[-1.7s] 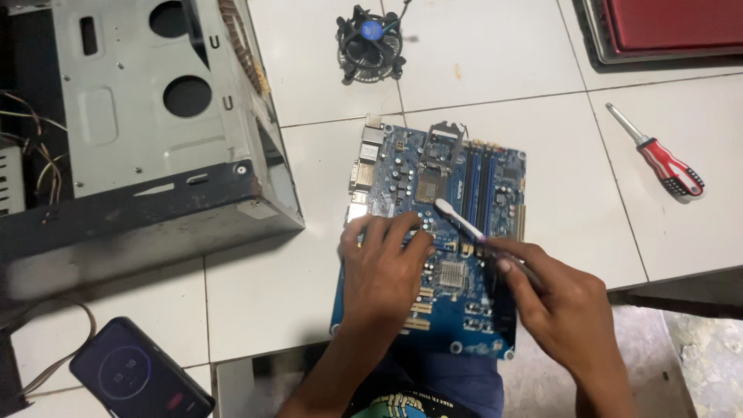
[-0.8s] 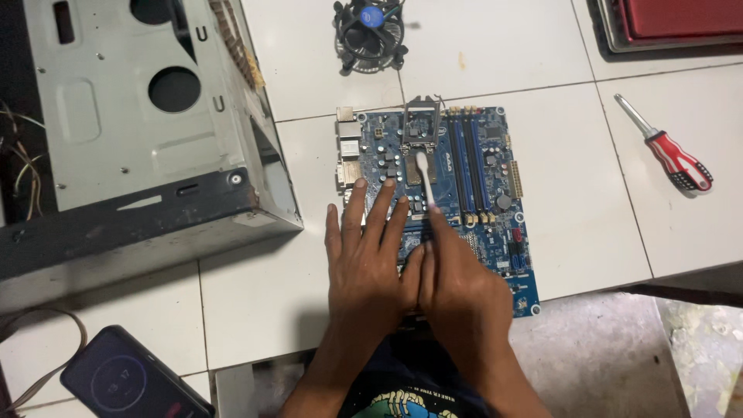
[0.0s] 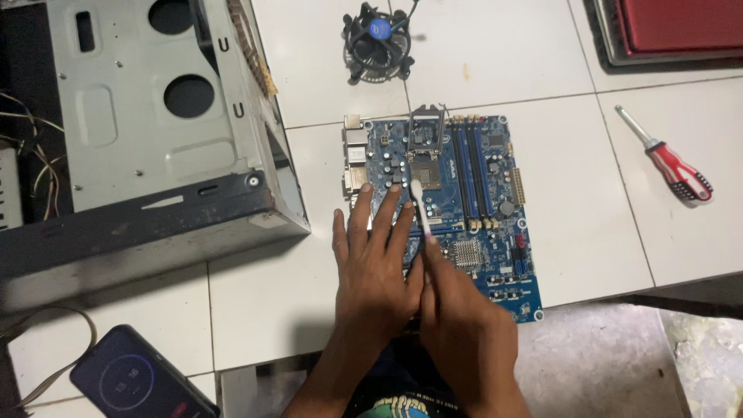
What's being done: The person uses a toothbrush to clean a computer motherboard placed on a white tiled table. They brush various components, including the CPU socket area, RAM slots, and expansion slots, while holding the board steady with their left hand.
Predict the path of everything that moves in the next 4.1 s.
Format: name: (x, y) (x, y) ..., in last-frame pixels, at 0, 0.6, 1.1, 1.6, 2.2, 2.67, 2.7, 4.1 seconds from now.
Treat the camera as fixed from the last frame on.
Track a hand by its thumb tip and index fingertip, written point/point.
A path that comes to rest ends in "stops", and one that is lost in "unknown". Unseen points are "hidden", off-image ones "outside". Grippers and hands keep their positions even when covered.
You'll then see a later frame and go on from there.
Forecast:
white and purple toothbrush: (430, 239) (437, 220) (458, 230) (477, 226) (515, 212) (530, 163) (533, 161) (550, 189)
right hand: (430, 280)/(427, 242) (439, 252)/(435, 218) (464, 272)/(462, 230) (478, 263)/(477, 224) (528, 246)/(514, 209) (550, 159)/(533, 153) (548, 157)/(536, 156) (575, 189)/(548, 184)

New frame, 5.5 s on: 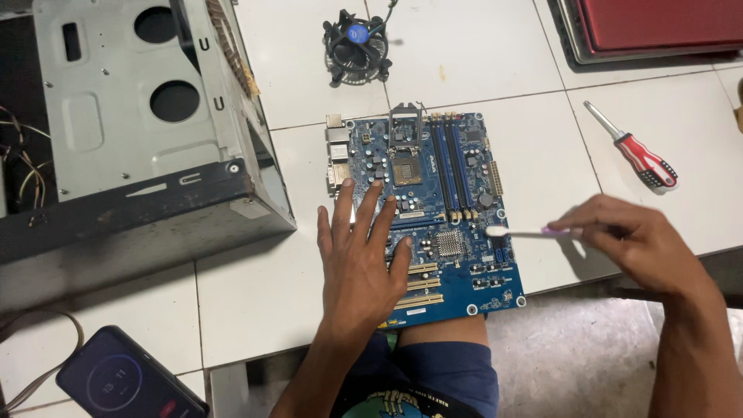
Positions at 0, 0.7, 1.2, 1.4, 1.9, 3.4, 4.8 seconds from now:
white and purple toothbrush: (554, 233) (567, 248) (573, 278) (548, 277) (551, 286) (559, 312) (544, 338)
right hand: (576, 235)/(552, 230) (598, 259)/(571, 245) (598, 284)/(577, 272) (569, 288)/(550, 271) (583, 297)/(555, 282) (581, 330)/(568, 308) (566, 344)/(550, 338)

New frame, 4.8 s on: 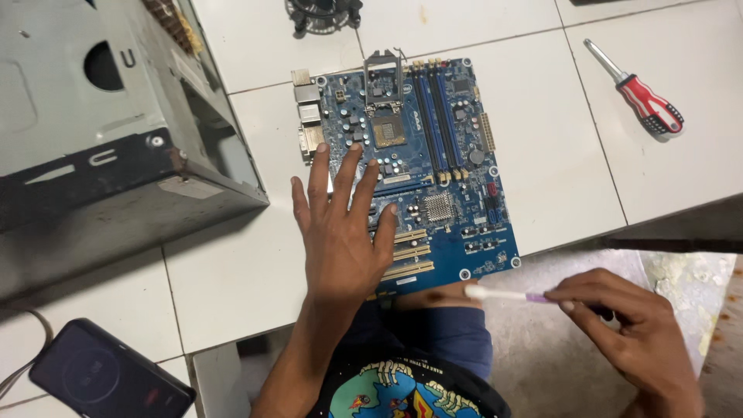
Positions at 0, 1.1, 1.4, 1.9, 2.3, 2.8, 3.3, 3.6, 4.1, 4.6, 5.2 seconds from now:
white and purple toothbrush: (540, 298) (545, 204) (547, 194) (501, 199) (553, 170) (537, 174) (578, 198) (557, 231) (547, 253) (546, 239) (549, 222)
right hand: (563, 303)/(546, 299) (573, 214)/(556, 202) (581, 204)/(557, 193) (533, 210)/(514, 200) (585, 190)/(568, 171) (561, 186)/(546, 171) (605, 215)/(593, 194) (584, 241)/(575, 225) (570, 268)/(558, 252) (572, 252)/(561, 238) (575, 239)/(565, 223)

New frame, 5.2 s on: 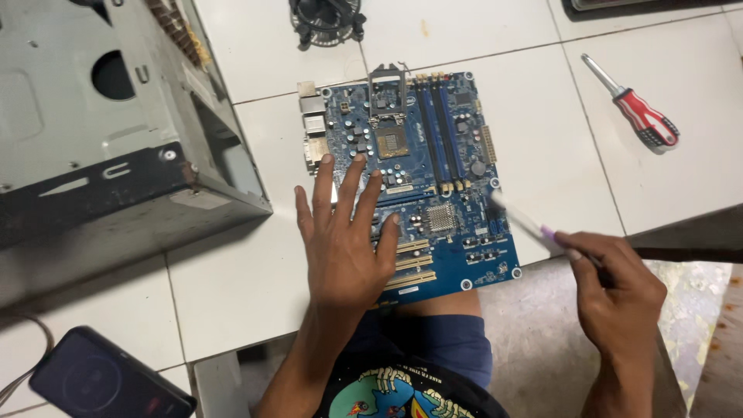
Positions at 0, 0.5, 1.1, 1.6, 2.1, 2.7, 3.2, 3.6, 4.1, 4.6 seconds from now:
white and purple toothbrush: (550, 235) (556, 224) (532, 201) (521, 167) (521, 127) (525, 105) (526, 114) (526, 124) (531, 101) (545, 147)
right hand: (576, 251)/(566, 235) (583, 243)/(572, 227) (556, 218)/(543, 202) (552, 186)/(529, 168) (552, 144)/(531, 131) (548, 118)/(533, 106) (549, 133)/(535, 117) (547, 141)/(533, 121) (551, 120)/(538, 103) (574, 170)/(553, 149)

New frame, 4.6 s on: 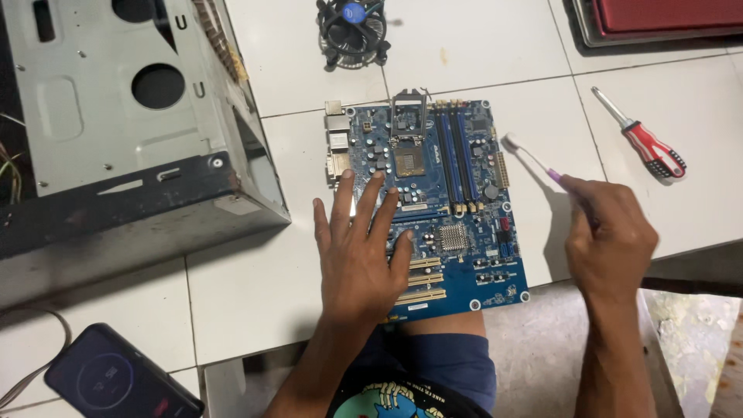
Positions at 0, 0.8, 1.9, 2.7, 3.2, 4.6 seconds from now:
white and purple toothbrush: (555, 176) (554, 238) (538, 225) (541, 226) (537, 223) (545, 253)
right hand: (583, 199)/(563, 178) (578, 263)/(567, 245) (564, 251)/(549, 227) (568, 252)/(550, 230) (564, 251)/(549, 230) (572, 275)/(562, 257)

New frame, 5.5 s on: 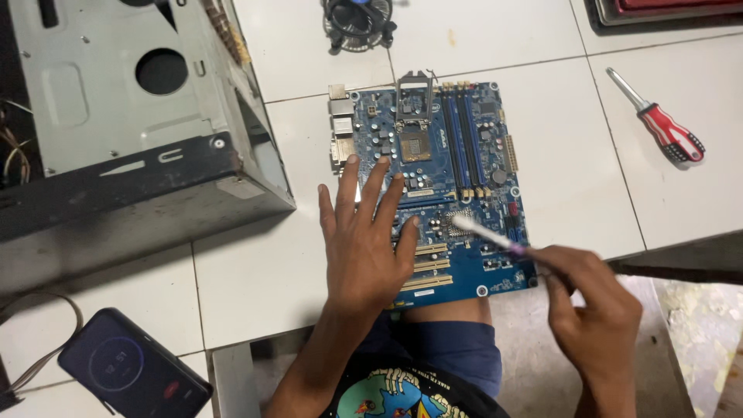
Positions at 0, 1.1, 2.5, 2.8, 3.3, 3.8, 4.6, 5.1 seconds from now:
white and purple toothbrush: (519, 250) (534, 245) (523, 245) (528, 239) (524, 244) (526, 262) (562, 307) (565, 323)
right hand: (542, 269)/(532, 252) (563, 265)/(549, 246) (552, 263)/(538, 245) (555, 258)/(545, 241) (555, 264)/(539, 245) (551, 278)/(539, 263) (586, 321)/(570, 311) (589, 339)/(575, 326)

